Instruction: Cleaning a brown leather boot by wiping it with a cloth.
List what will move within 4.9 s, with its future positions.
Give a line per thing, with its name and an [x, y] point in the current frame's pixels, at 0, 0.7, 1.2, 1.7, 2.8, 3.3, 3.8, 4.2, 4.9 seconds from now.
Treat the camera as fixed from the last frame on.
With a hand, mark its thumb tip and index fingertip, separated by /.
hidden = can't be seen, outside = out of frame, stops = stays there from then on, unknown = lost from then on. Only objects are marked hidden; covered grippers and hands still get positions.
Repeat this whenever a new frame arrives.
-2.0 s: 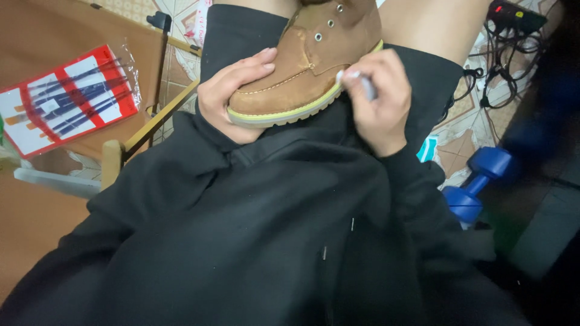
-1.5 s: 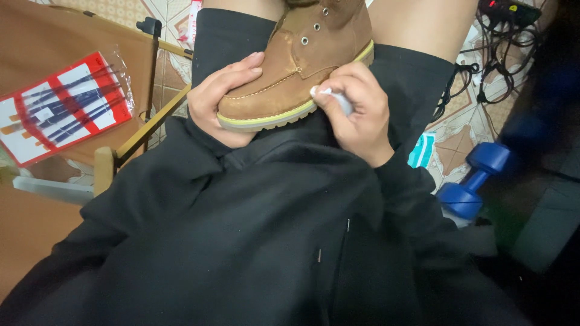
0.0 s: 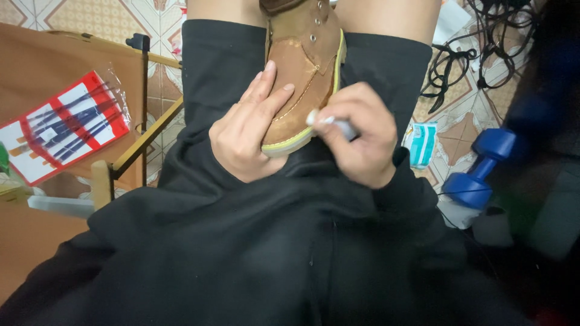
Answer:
brown leather boot: [304, 63] [305, 65] [302, 63] [302, 67] [346, 43] [347, 41] [342, 37] [361, 54] [318, 58]
white cleaning cloth: [337, 126] [326, 130] [312, 132] [326, 121] [418, 132] [428, 129] [415, 125] [457, 112] [439, 117]
left hand: [295, 121]/[286, 85] [296, 127]/[290, 90] [298, 125]/[291, 87] [295, 130]/[291, 91] [390, 124]/[397, 70] [393, 119]/[415, 70] [400, 111]/[421, 60] [316, 82]/outside [250, 13]/[276, 22]
right hand: [320, 111]/[329, 109] [312, 131]/[318, 123] [316, 131]/[315, 123] [319, 130]/[318, 126] [400, 116]/[404, 117] [395, 115]/[402, 113] [404, 108]/[411, 104] [446, 103]/[444, 103] [434, 104]/[429, 102]

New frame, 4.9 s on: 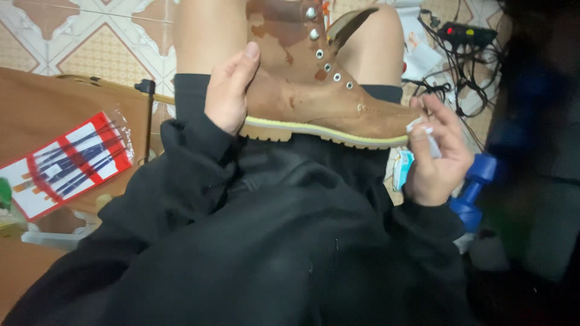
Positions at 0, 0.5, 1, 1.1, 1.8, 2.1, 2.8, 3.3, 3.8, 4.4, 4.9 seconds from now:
brown leather boot: [313, 86] [289, 101] [290, 96] [290, 96] [288, 95] [286, 95] [288, 101] [306, 92] [294, 88] [344, 97] [338, 92]
white cleaning cloth: [426, 138] [412, 135] [406, 132] [405, 134] [402, 134] [403, 130] [401, 122] [415, 136] [422, 143] [415, 165] [406, 165]
left hand: [250, 50]/[274, 56] [260, 93]/[262, 76] [260, 88]/[261, 74] [261, 87]/[262, 75] [260, 88]/[259, 76] [259, 90]/[257, 76] [263, 96]/[256, 75] [270, 94]/[231, 36] [365, 150]/[379, 108] [366, 157]/[387, 134] [366, 157]/[385, 134]
right hand: [420, 126]/[416, 124] [419, 127]/[423, 127] [425, 137]/[427, 119] [405, 134]/[415, 119] [377, 129]/[390, 126] [381, 126]/[389, 127] [393, 118]/[401, 118] [432, 139]/[441, 131] [444, 147]/[439, 130] [413, 155]/[414, 154] [389, 161]/[398, 158]

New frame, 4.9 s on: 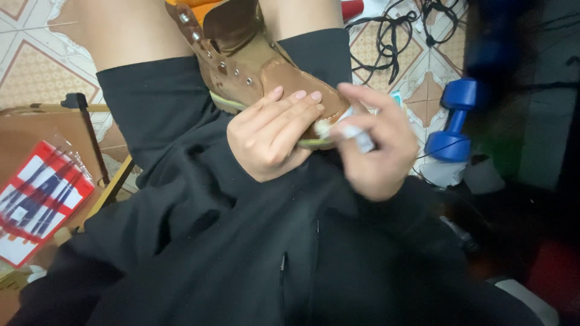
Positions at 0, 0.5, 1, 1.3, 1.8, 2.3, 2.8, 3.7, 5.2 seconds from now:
brown leather boot: [252, 72] [258, 80] [257, 79] [253, 79] [252, 90] [249, 99] [251, 117] [186, 124] hidden
white cleaning cloth: [349, 131] [346, 145] [365, 132] [360, 116] [323, 152] [346, 131] [354, 132] [328, 117] hidden
left hand: [308, 133]/[315, 104] [308, 146]/[312, 118] [297, 144]/[305, 116] [290, 145]/[296, 118] [291, 169]/[276, 142] [268, 173]/[249, 127] [190, 32]/[217, 58] [120, 90]/[132, 83] unknown
right hand: [330, 132]/[338, 126] [340, 127]/[342, 122] [346, 126]/[348, 125] [347, 114]/[350, 111] [304, 163]/[307, 154] [339, 126]/[339, 121] [362, 121]/[354, 118] [351, 95]/[339, 94] unknown

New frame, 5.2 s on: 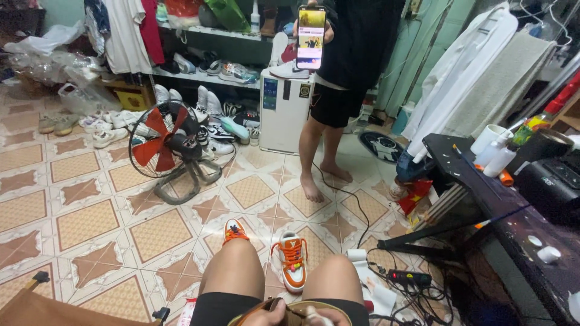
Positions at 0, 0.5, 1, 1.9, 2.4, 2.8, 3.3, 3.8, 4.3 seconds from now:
white cleaning cloth: hidden outside outside [294, 324] outside outside outside outside outside

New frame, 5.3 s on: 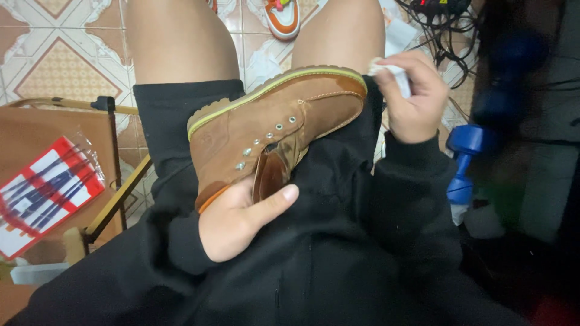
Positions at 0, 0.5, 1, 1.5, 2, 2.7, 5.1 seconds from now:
brown leather boot: [267, 134] [265, 146] [264, 144] [268, 146] [272, 147] [264, 132] [249, 82]
white cleaning cloth: [392, 76] [343, 80] [362, 65] [330, 83] [352, 91] [387, 118] [352, 124]
left hand: [291, 189]/[298, 176] [292, 208]/[300, 207] [294, 208]/[300, 205] [296, 209]/[303, 205] [299, 210]/[299, 181] [293, 201]/[301, 199] [197, 37]/[203, 34]
right hand: [386, 65]/[387, 61] [335, 83]/[331, 80] [353, 65]/[348, 67] [330, 88]/[324, 87] [352, 94]/[347, 92] [375, 121]/[375, 119] [335, 123]/[339, 122]

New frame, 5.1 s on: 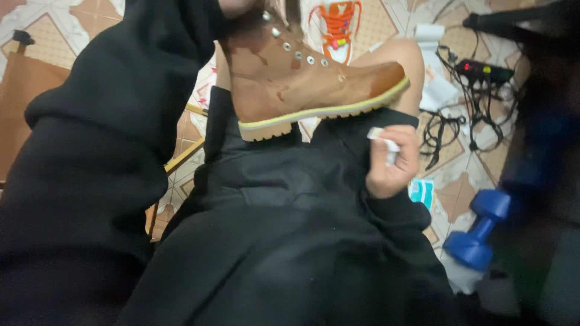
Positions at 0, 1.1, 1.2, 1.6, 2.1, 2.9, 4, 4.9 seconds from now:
brown leather boot: [299, 80] outside outside outside [12, 118] [77, 128] [75, 121] [11, 85]
white cleaning cloth: [386, 145] [390, 109] [389, 113] [409, 95] [413, 86] hidden hidden hidden
left hand: [265, 26]/[268, 24] outside outside outside [40, 127]/[32, 126] [108, 138]/[92, 147] [113, 134]/[96, 145] [46, 102]/[34, 109]
right hand: [371, 139]/[375, 139] [385, 102]/[386, 97] [382, 103]/[385, 98] [397, 90]/[402, 93] [398, 76]/[395, 78] unknown

